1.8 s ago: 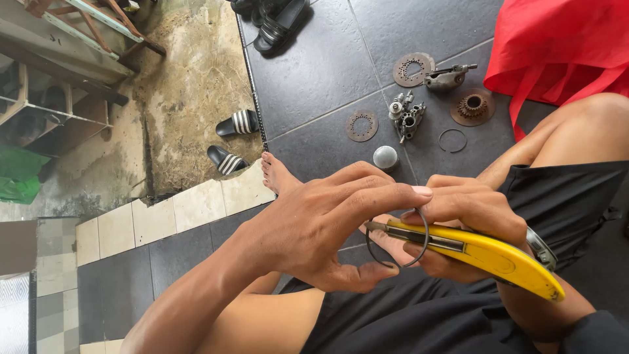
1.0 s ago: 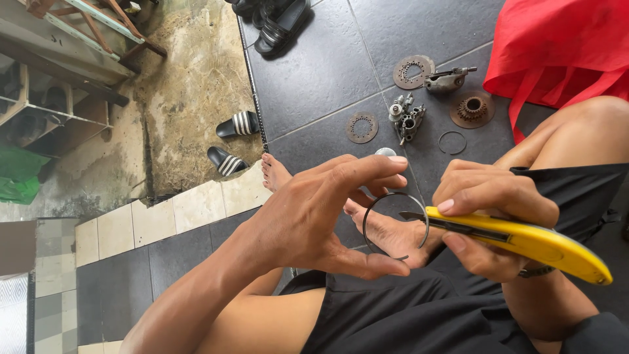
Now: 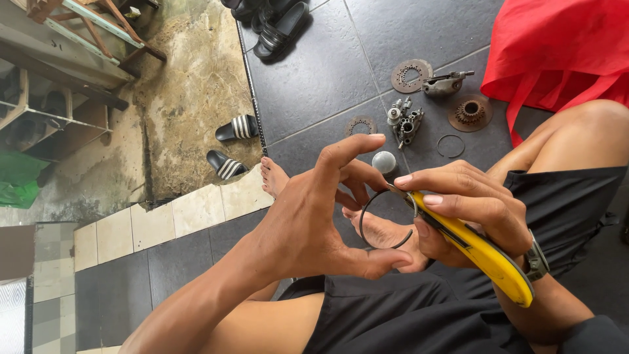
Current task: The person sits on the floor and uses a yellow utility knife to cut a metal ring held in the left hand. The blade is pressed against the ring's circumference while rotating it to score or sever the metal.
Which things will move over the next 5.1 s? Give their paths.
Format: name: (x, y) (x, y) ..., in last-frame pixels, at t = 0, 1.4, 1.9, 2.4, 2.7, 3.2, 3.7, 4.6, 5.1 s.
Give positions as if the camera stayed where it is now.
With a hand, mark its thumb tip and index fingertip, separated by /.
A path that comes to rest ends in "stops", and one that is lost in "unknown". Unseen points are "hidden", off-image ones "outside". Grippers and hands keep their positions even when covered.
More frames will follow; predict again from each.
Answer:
thin split metal ring: (388, 220) (397, 212) (399, 215) (401, 216) (403, 218) (406, 222) (407, 224) (404, 220) (402, 214)
yellow utility knife: (472, 245) (463, 246) (462, 250) (464, 251) (464, 253) (471, 249) (475, 241) (484, 251) (474, 243)
left hand: (402, 269)/(378, 142) (417, 255)/(364, 142) (419, 260)/(365, 141) (419, 266)/(365, 143) (418, 271)/(367, 142) (419, 277)/(371, 147) (420, 279)/(375, 149) (417, 273)/(370, 144) (419, 267)/(369, 142)
right hand: (419, 218)/(435, 207) (408, 245)/(435, 208) (408, 238)/(430, 209) (412, 229)/(439, 211) (411, 252)/(434, 211) (416, 237)/(427, 210) (417, 233)/(421, 205) (433, 233)/(447, 213) (422, 226)/(453, 204)

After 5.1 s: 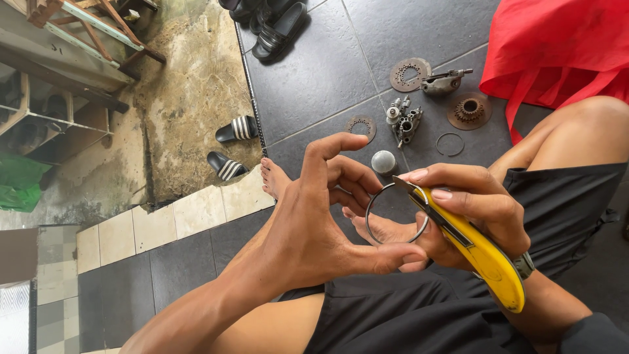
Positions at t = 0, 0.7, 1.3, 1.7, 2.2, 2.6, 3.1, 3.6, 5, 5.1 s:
thin split metal ring: (397, 214) (407, 209) (402, 207) (402, 206) (406, 209) (409, 215) (411, 219) (411, 220) (407, 203) (406, 203)
yellow utility knife: (470, 243) (481, 239) (466, 240) (461, 241) (462, 242) (468, 244) (476, 242) (477, 238) (478, 232) (476, 233)
left hand: (414, 268)/(363, 143) (415, 262)/(395, 182) (412, 251)/(387, 185) (411, 250)/(388, 182) (414, 256)/(388, 180) (418, 265)/(398, 184) (419, 265)/(401, 185) (418, 265)/(402, 186) (414, 244)/(388, 181) (414, 245)/(385, 182)
right hand: (418, 226)/(448, 204) (424, 217)/(451, 198) (418, 211)/(440, 199) (411, 216)/(435, 202) (411, 220)/(434, 205) (415, 220)/(436, 207) (420, 221)/(430, 209) (419, 223)/(431, 207) (426, 208)/(452, 193) (424, 211)/(453, 195)

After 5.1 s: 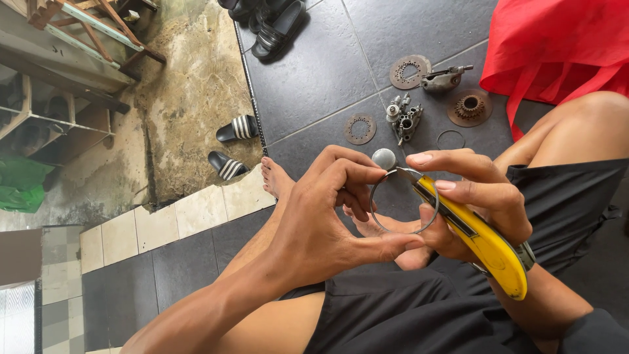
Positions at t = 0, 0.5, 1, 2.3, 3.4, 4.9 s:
yellow utility knife: (475, 231) (465, 229) (456, 233) (456, 235) (473, 225) (462, 231)
left hand: (413, 243)/(383, 180) (416, 241)/(382, 183) (419, 240)/(376, 188) (419, 240)/(376, 191) (410, 235)/(384, 181) (412, 233)/(379, 187)
right hand: (423, 209)/(452, 193) (420, 206)/(447, 191) (413, 214)/(441, 198) (408, 223)/(428, 197) (428, 199)/(458, 187) (419, 206)/(449, 192)

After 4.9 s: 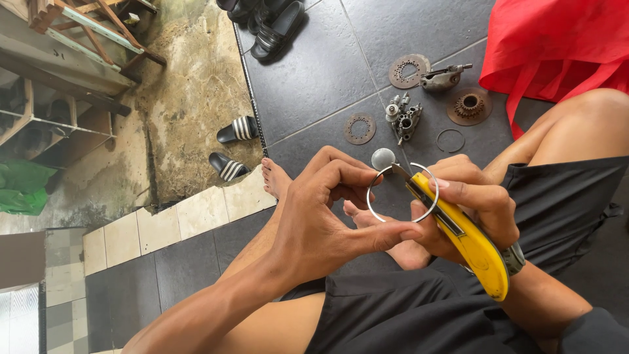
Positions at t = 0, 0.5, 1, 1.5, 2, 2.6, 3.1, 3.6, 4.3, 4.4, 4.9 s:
thin split metal ring: (402, 195) (403, 195) (405, 197) (404, 196) (405, 197) (406, 199) (403, 199) (407, 200) (409, 202) stops
right hand: (416, 207)/(445, 192) (413, 211)/(442, 195) (416, 214)/(441, 195) (416, 211)/(445, 195) (413, 217)/(440, 200) (416, 216)/(444, 201) (416, 213)/(445, 200) (416, 216)/(442, 198) (411, 228)/(438, 201) (413, 221)/(441, 199) (413, 233)/(440, 200)

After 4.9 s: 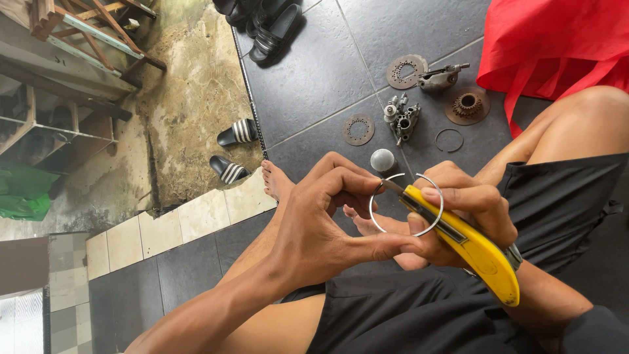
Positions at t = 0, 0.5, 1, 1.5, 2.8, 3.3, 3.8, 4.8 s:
thin split metal ring: (406, 205) (405, 203) (406, 204) (407, 204) (391, 190) (392, 192) (396, 195) (396, 196)
left hand: (408, 245)/(382, 190) (405, 242)/(379, 190) (406, 243)/(380, 191) (409, 246)/(382, 190) (408, 224)/(369, 181) (404, 223)/(369, 185) (406, 215)/(373, 187) (403, 221)/(371, 187)
right hand: (409, 233)/(435, 200) (412, 239)/(439, 199) (412, 237)/(444, 200) (410, 229)/(432, 203) (420, 201)/(440, 190) (415, 205)/(437, 193) stops

